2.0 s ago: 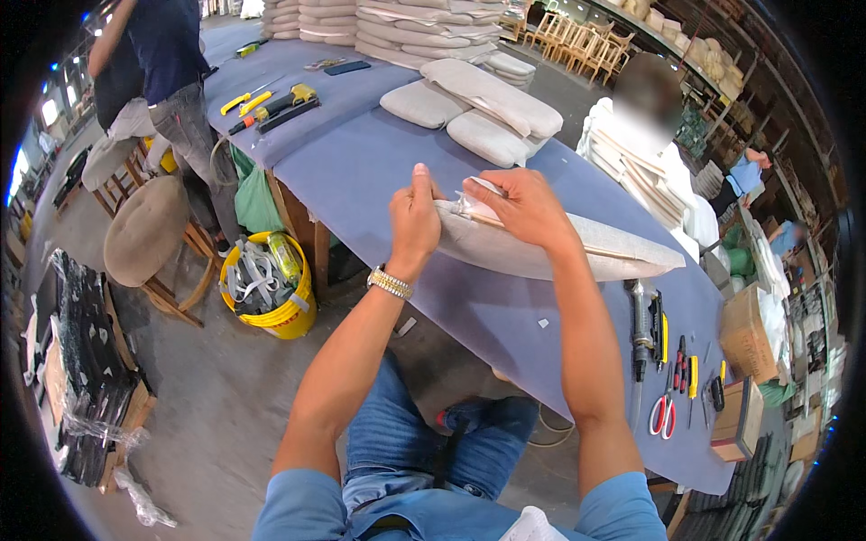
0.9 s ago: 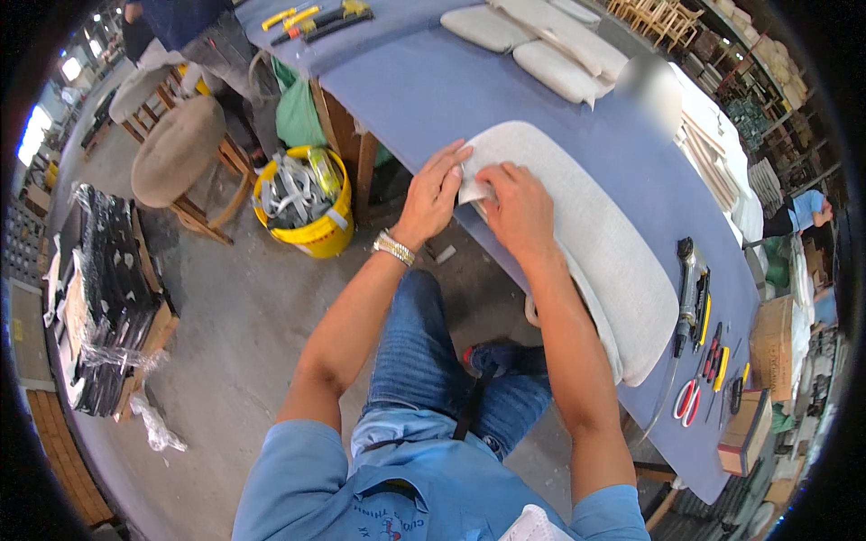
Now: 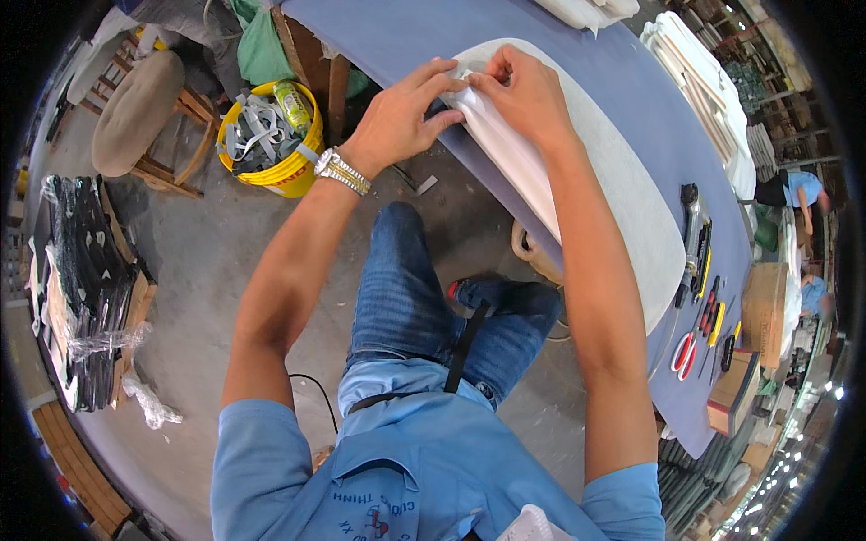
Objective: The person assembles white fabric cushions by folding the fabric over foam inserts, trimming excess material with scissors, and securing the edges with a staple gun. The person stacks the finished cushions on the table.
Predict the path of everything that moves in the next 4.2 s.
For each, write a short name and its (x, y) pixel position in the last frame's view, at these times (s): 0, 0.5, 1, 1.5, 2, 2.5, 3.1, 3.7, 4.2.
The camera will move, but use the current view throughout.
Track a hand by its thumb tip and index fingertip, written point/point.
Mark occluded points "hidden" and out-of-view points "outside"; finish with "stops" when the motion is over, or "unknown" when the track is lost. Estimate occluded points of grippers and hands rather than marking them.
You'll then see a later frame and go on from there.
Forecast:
light grey fabric cushion: (595, 176) (605, 186) (615, 189) (612, 179) (610, 183) (602, 174) (601, 180) (604, 172) (595, 177)
left hand: (458, 115)/(462, 81) (446, 79)/(450, 72) (454, 78)/(453, 61) (456, 76)/(452, 65) (457, 79)/(450, 65) (455, 76)/(446, 64) (452, 81)/(452, 57) (458, 72)/(457, 61) (448, 75)/(430, 64)
right hand: (474, 78)/(493, 83) (470, 94)/(477, 72) (471, 83)/(474, 66) (476, 79)/(465, 56) (477, 74)/(468, 60) (464, 79)/(464, 71) (465, 77)/(464, 72) (470, 79)/(472, 70) (458, 70)/(458, 60)

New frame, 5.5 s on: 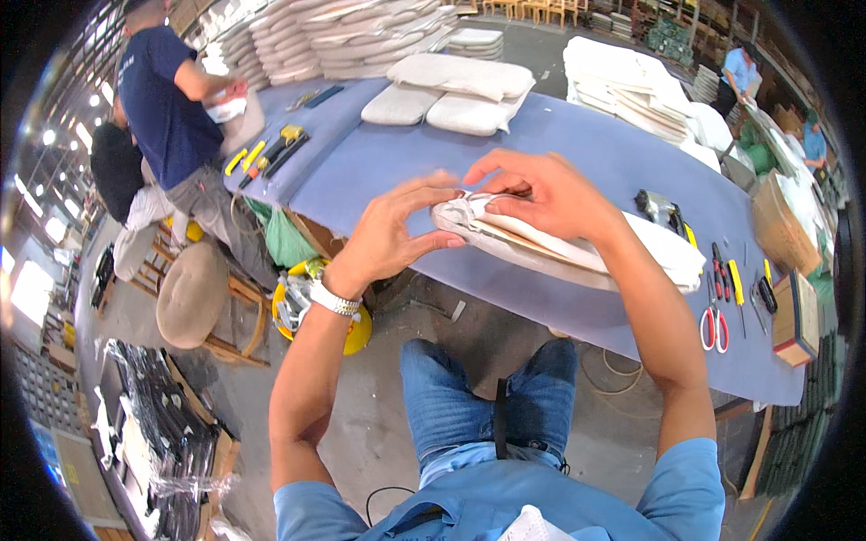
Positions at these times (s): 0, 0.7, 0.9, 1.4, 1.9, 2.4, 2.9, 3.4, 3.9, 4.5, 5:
light grey fabric cushion: (568, 246) (577, 220) (576, 214) (584, 219) (544, 204) (544, 195) (552, 200) (547, 203) (553, 208) stops
red and white handled scissors: (713, 314) (713, 314) (713, 314) (713, 314) (713, 314) (720, 313) (603, 290) (520, 284) (486, 281) (470, 283) (472, 279)
left hand: (455, 239)/(451, 190) (457, 235)/(445, 204) (455, 229)/(443, 195) (453, 227)/(445, 199) (409, 209)/(402, 196) (416, 191)/(413, 187) (430, 196)/(429, 192) (422, 204)/(420, 198) (425, 209)/(424, 202) (430, 219)/(427, 214) (429, 221)/(425, 218)
right hand: (494, 213)/(473, 184) (458, 205)/(464, 195) (461, 189)/(465, 185) (451, 204)/(450, 195) (677, 283)/(689, 262) (716, 321)/(720, 314) (599, 312)/(574, 290) (517, 293)/(496, 292) (491, 274)/(467, 297) (481, 270)/(445, 299) (491, 268)/(446, 294)

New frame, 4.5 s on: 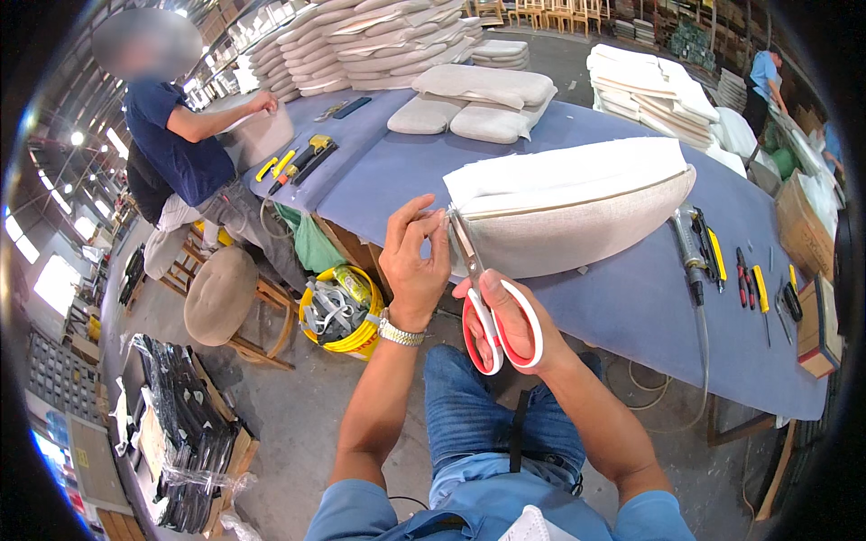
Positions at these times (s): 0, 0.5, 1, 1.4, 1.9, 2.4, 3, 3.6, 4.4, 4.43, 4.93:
light grey fabric cushion: (568, 207) (568, 204) (559, 203) (569, 206) (636, 276) (609, 284) (574, 277) (566, 278) (561, 277) (558, 276) (550, 258)
red and white handled scissors: (479, 283) (482, 280) (549, 298) (742, 315) (743, 324) stops
left hand: (442, 222)/(439, 216) (442, 223)/(437, 221) (431, 224)/(429, 218) (430, 226)/(427, 222) (437, 248)/(424, 227) (432, 230)/(421, 221) (354, 339)/(360, 339) (542, 380)/(562, 373) (580, 524)/(617, 524) (568, 521)/(613, 522) (464, 231)/(458, 210)
right hand: (489, 269)/(456, 300) (499, 267)/(457, 296) (537, 317)/(544, 275) (739, 322)/(749, 311) (701, 246)/(683, 233) (658, 270)/(659, 255) (702, 279)/(698, 270) (689, 279)/(682, 273) (683, 277)/(678, 271) (684, 279)/(678, 273) (695, 305)/(691, 300)

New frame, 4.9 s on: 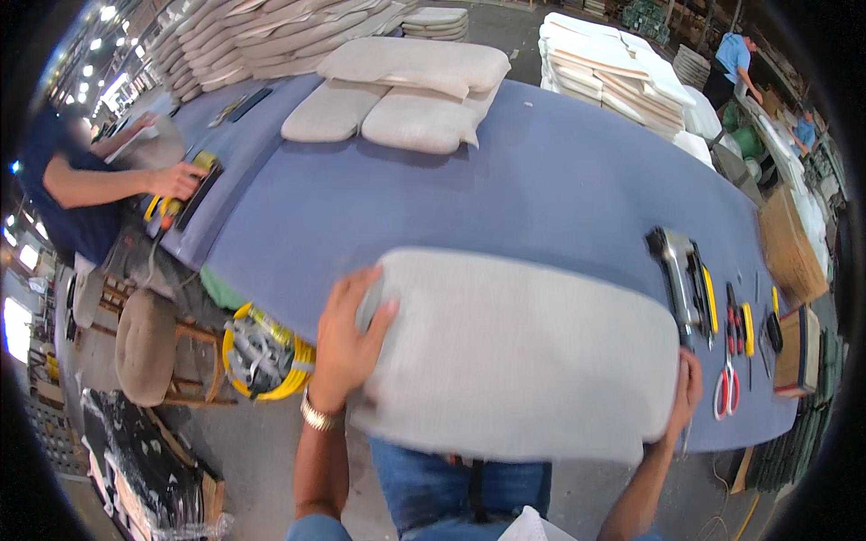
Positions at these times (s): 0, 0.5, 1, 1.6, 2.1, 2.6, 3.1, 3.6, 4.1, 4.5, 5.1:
light grey fabric cushion: (514, 354) (527, 376) (481, 246) (376, 124) stops
light grey fabric cushion: (414, 65) (414, 65) (414, 65) (414, 65) (418, 37) outside (529, 131) (484, 265) (507, 271) (500, 255) (478, 259)
left hand: (387, 311)/(377, 277) (374, 314)/(371, 311) (324, 210)/(326, 232) (300, 110)/(303, 129) (342, 38)/(349, 43) outside (304, 20)/(352, 37) (288, 216)/(317, 217) (265, 221)/(297, 229) (267, 224)/(297, 234) (288, 251)/(300, 224)
right hand: (682, 361)/(676, 352) (665, 379)/(653, 375) (648, 275)/(640, 281) (532, 115)/(528, 139) (561, 76)/(555, 90) (731, 58)/(669, 77) (795, 253)/(744, 261) (667, 285)/(632, 294) (653, 295)/(647, 280) (644, 253)/(645, 248) (652, 249)/(654, 272)

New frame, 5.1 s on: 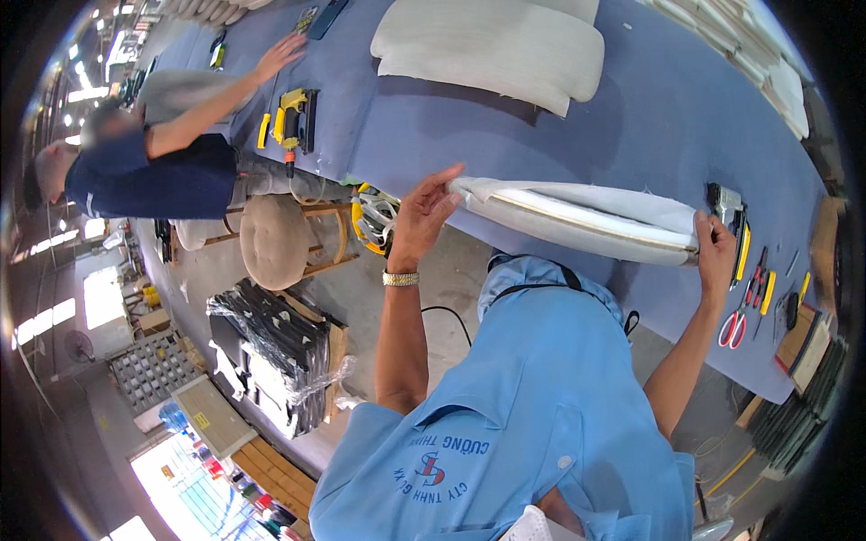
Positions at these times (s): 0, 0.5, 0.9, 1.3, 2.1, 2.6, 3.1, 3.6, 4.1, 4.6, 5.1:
light grey fabric cushion: (582, 220) (589, 232) (579, 242) (588, 249) (578, 250) (585, 237) (582, 236) stops
left hand: (458, 195)/(458, 169) (462, 209)/(459, 180) (457, 227)/(456, 198) (491, 230)/(475, 208) (440, 204)/(455, 202) (478, 236)/(460, 196) (477, 230)/(456, 196) (475, 224)/(454, 186) (468, 224)/(457, 186) (453, 209)/(458, 183) (451, 213)/(460, 192)
right hand: (698, 215)/(697, 227) (478, 202)/(471, 188) (464, 200)/(478, 200) (477, 193)/(484, 189) (473, 223)/(466, 206) (479, 208)/(478, 195) (464, 193)/(474, 193) (470, 200)/(475, 194) (467, 190)/(478, 190) (469, 183)/(481, 185) (469, 196)/(482, 192)

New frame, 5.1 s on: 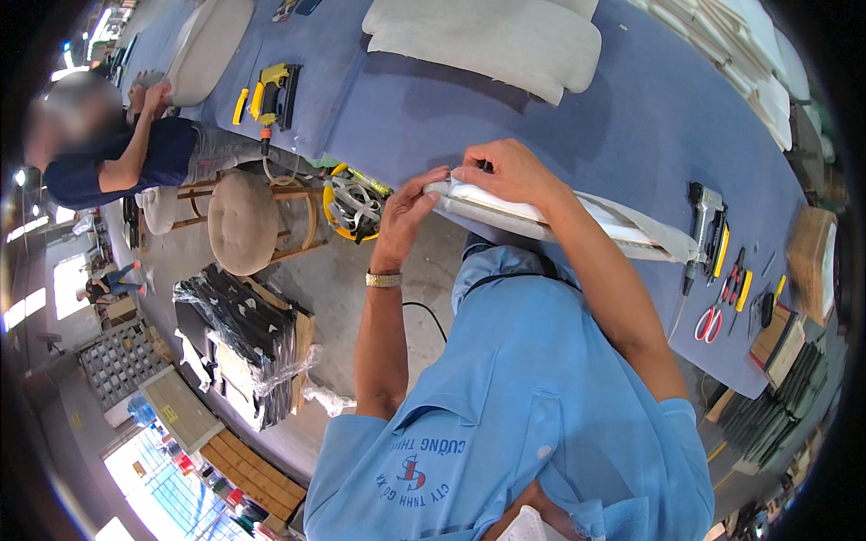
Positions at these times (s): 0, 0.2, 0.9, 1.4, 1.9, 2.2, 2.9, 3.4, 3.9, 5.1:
light grey fabric cushion: (571, 219) (573, 216) (572, 216) (571, 210) (571, 212) (571, 213) (549, 205) (558, 211) (566, 209) (568, 207)
left hand: (435, 196)/(444, 174) (438, 192)/(446, 169) (436, 191)/(445, 171) (445, 189)/(445, 159) (442, 192)/(446, 164) (441, 193)/(445, 167) (420, 183)/(423, 159) (404, 189)/(409, 167) (410, 190)/(415, 167) (429, 185)/(436, 168)
right hand: (456, 178)/(468, 176) (462, 189)/(466, 175) (461, 183)/(466, 173) (464, 176)/(471, 166) (463, 173)/(469, 169) (462, 172)/(470, 170) (555, 153)/(558, 141) (655, 235)/(674, 214) (667, 202)/(662, 229) (681, 205)/(679, 223)

